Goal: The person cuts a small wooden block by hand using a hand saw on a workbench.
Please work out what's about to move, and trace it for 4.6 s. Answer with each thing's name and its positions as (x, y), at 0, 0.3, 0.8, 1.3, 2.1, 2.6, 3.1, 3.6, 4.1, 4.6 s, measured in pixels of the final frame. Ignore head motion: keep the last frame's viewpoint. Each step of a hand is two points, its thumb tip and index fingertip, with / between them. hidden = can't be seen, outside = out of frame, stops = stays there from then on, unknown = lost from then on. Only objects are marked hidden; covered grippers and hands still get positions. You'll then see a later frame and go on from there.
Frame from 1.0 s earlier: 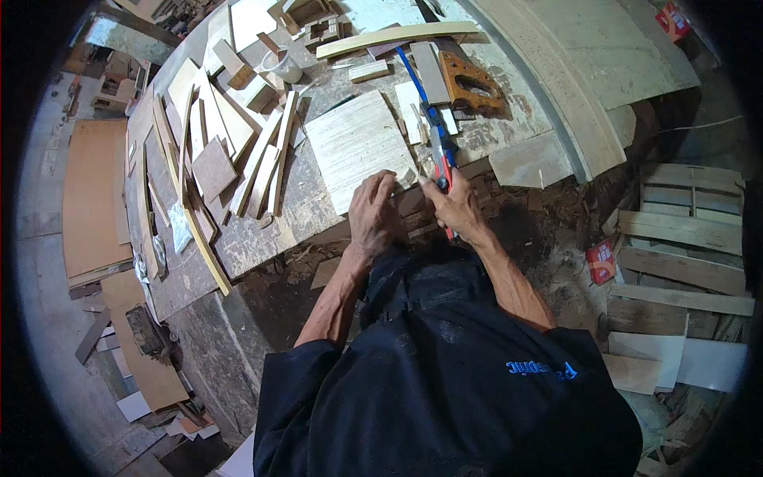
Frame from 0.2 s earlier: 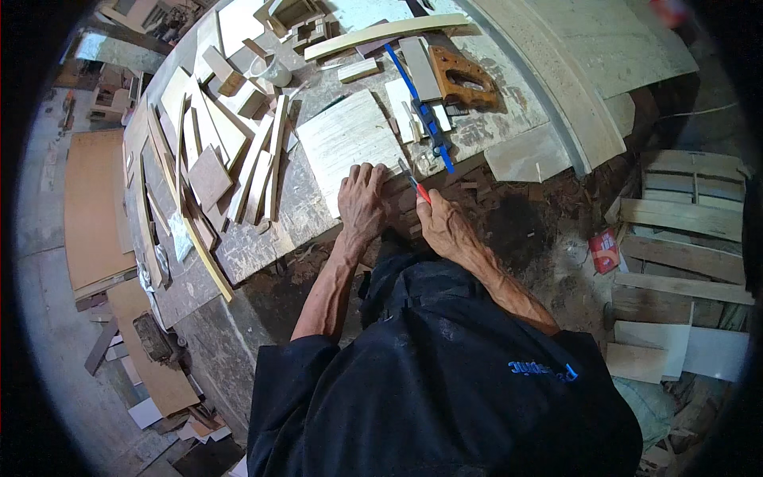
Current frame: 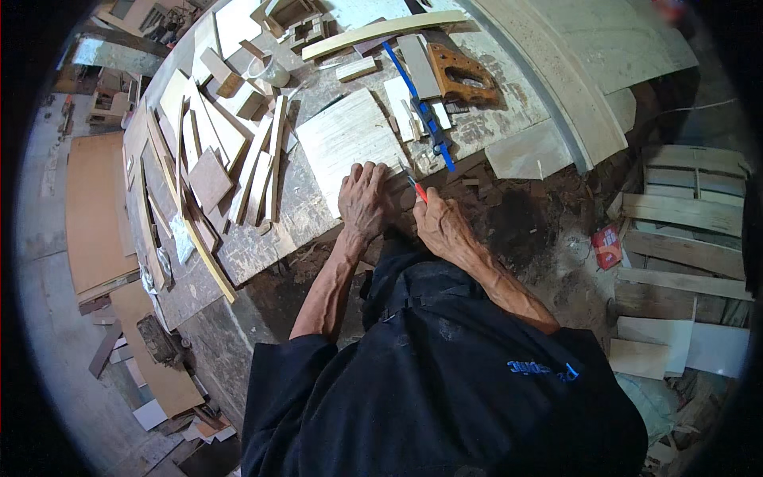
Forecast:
red utility knife: (420, 190) (420, 183) (422, 191) (420, 193) (416, 188) (411, 185) (416, 183) (444, 162) (435, 161) (435, 156)
small wooden block: (395, 181) (396, 176) (399, 180) (396, 183) (396, 180) (392, 180) (387, 163) (381, 160) (403, 181) (391, 174)
left hand: (383, 194)/(384, 170) (383, 189)/(385, 167) (390, 196)/(388, 169) (383, 197)/(384, 173) (384, 193)/(383, 172) (381, 193)/(382, 170) (378, 173)/(380, 158) (383, 171)/(371, 159) (397, 198)/(397, 180) (399, 196)/(380, 166)
right hand: (414, 211)/(425, 206) (419, 196)/(426, 202) (420, 207)/(430, 207) (419, 206)/(427, 211) (417, 204)/(422, 204) (406, 201)/(421, 200) (418, 194)/(424, 198) (424, 162)/(421, 176) (411, 161)/(420, 170) (419, 168)/(422, 173)

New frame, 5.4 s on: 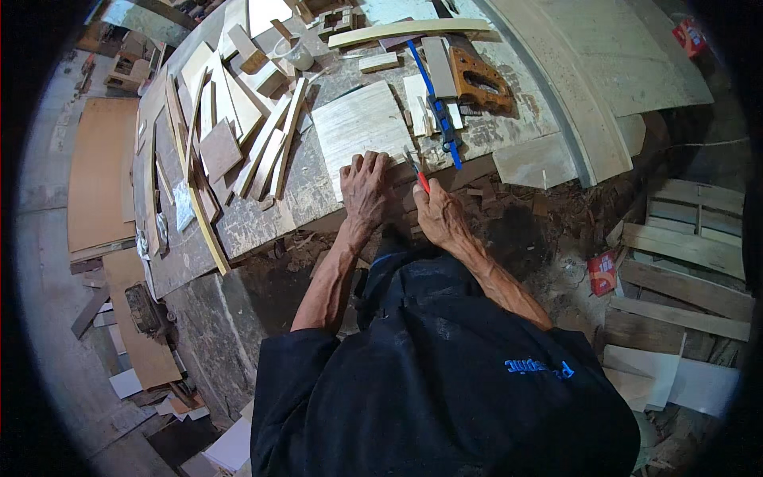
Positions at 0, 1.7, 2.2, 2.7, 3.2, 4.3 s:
red utility knife: (423, 181) (422, 188) (419, 185) (419, 184) (442, 177) (436, 160)
small wooden block: (401, 174) (402, 180) (400, 178) (402, 177) (341, 151) (334, 132)
left hand: (384, 182)/(385, 160) (388, 189)/(390, 168) (389, 187)/(389, 167) (388, 188)/(390, 167) (358, 155)/(334, 150) (344, 143)/(334, 138)
right hand: (415, 187)/(426, 195) (418, 205)/(425, 204) (413, 204)/(424, 199) (416, 203)/(424, 197) (427, 188)/(437, 190) (424, 172)/(431, 164)

